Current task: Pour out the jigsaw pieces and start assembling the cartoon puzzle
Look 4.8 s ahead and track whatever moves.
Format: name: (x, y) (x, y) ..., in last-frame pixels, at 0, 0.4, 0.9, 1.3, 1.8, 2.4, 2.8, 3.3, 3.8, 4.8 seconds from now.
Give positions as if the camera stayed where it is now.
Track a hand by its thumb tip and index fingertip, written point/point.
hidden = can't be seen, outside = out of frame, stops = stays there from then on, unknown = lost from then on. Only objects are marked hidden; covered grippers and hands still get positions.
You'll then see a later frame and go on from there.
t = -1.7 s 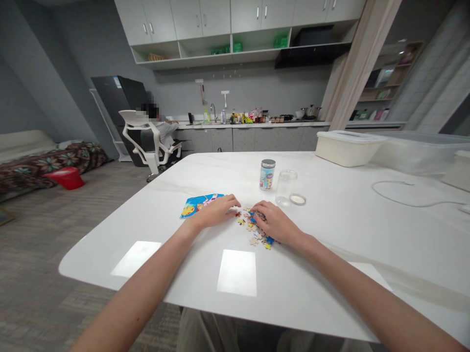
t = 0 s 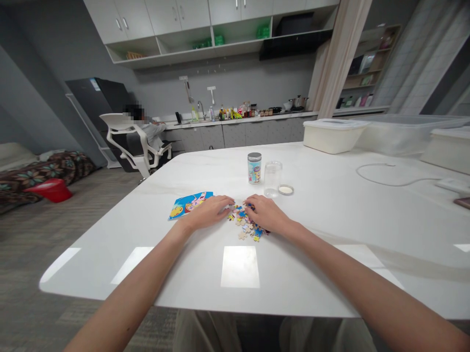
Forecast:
left hand: (231, 210)/(235, 207) (240, 215)/(246, 211) (241, 217)/(247, 211) (241, 217)/(247, 211) (241, 216)/(246, 210) (242, 215)/(244, 214) (241, 214)/(243, 214) (241, 214)/(244, 215) (240, 213)/(242, 211) (233, 210)/(236, 213)
right hand: (247, 207)/(244, 205) (247, 207)/(244, 205) (247, 208)/(244, 207) (247, 208)/(243, 210) (251, 206)/(251, 204) (248, 209)/(243, 211) (246, 209)/(242, 215) (247, 210)/(240, 216) (248, 209)/(239, 208) (253, 209)/(246, 209)

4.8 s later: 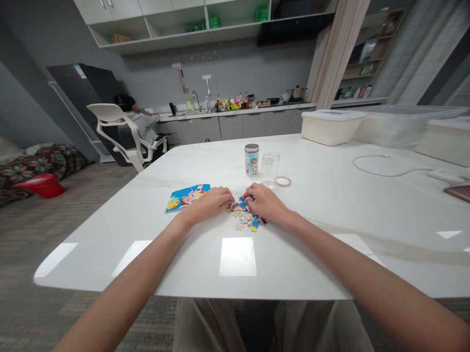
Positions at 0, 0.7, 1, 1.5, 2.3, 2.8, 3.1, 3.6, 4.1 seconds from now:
blue jigsaw piece: hidden hidden hidden hidden (252, 189) (252, 188) (241, 195) (230, 194) hidden
left hand: (229, 202)/(233, 205) (230, 202)/(229, 204) (229, 200)/(228, 204) (227, 201)/(229, 202) (229, 204)/(233, 204) (231, 205)/(234, 206) (239, 207)/(236, 206) (227, 198)/(227, 203) (228, 197)/(228, 202)
right hand: (250, 201)/(243, 200) (253, 195)/(249, 196) (256, 195)/(253, 197) (259, 199)/(255, 197) (257, 194)/(252, 190) (254, 194)/(251, 190) (242, 198)/(242, 193) (244, 191)/(244, 190) (245, 200)/(239, 201)

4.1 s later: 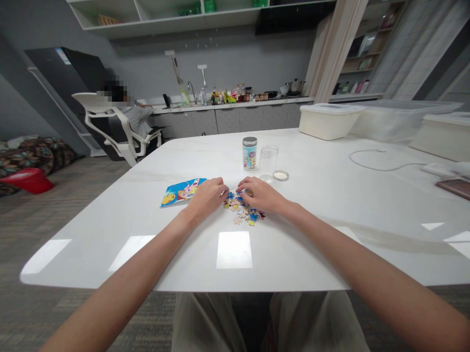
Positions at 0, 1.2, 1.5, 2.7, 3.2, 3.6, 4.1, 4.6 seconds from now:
yellow patterned jigsaw piece: hidden hidden hidden hidden (255, 188) (251, 189) (241, 194) (240, 196)
left hand: (225, 191)/(225, 197) (232, 205)/(232, 205) (228, 200)/(230, 202) (228, 202)/(230, 205) (231, 207)/(230, 208) (231, 204)/(233, 208) (232, 198)/(232, 202) (230, 195)/(231, 199)
right hand: (242, 194)/(237, 196) (247, 201)/(242, 198) (250, 192)/(243, 194) (243, 202)/(241, 202) (250, 190)/(246, 192) (251, 190)/(246, 192) (243, 193)/(240, 195) (243, 192)/(241, 196)

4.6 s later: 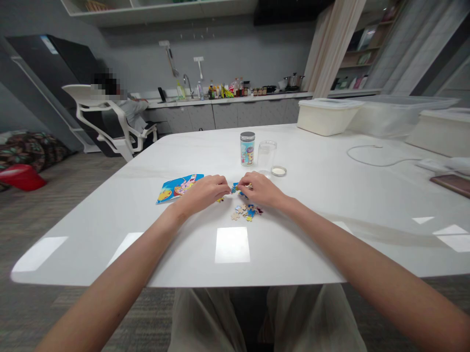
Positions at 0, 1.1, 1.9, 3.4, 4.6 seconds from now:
jigsaw piece with pale cardboard back: (235, 216) (235, 216) (237, 211) (235, 195) hidden
left hand: (227, 191)/(228, 195) (226, 187)/(226, 187) (236, 214)/(234, 210) (228, 195)/(230, 199) (231, 198)/(236, 200)
right hand: (240, 187)/(239, 192) (242, 184)/(238, 187) (244, 210)/(245, 208) (241, 195)/(240, 199) (249, 187)/(251, 186)

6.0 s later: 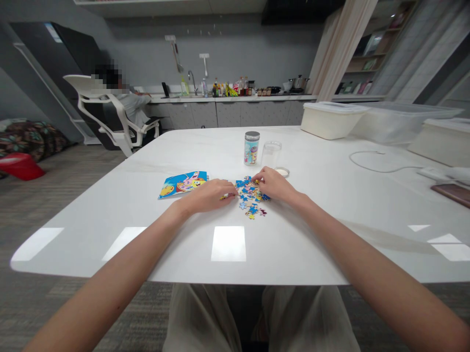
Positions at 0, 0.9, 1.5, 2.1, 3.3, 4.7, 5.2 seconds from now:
left hand: (233, 196)/(237, 199) (233, 196)/(237, 200) (235, 192)/(237, 186) (239, 199)/(241, 199) (238, 207)/(241, 207) (239, 202)/(238, 206) (235, 190)/(235, 193)
right hand: (261, 183)/(251, 183) (261, 182)/(255, 183) (243, 184)/(243, 179) (257, 183)/(253, 184) stops

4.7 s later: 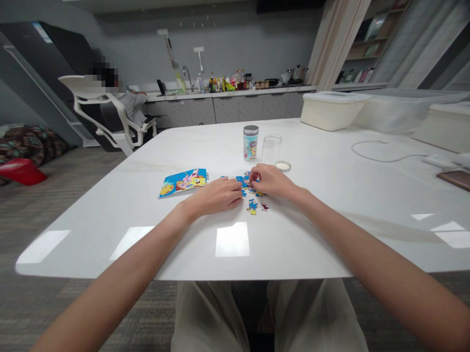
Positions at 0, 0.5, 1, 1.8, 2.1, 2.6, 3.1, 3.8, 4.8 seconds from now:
left hand: (240, 198)/(239, 202) (235, 186)/(235, 190) (230, 184)/(230, 186) (228, 185)/(228, 188) (228, 185)/(228, 189) (229, 185)/(228, 189) (229, 185)/(229, 189) (229, 186)/(228, 189) (230, 191)/(232, 195)

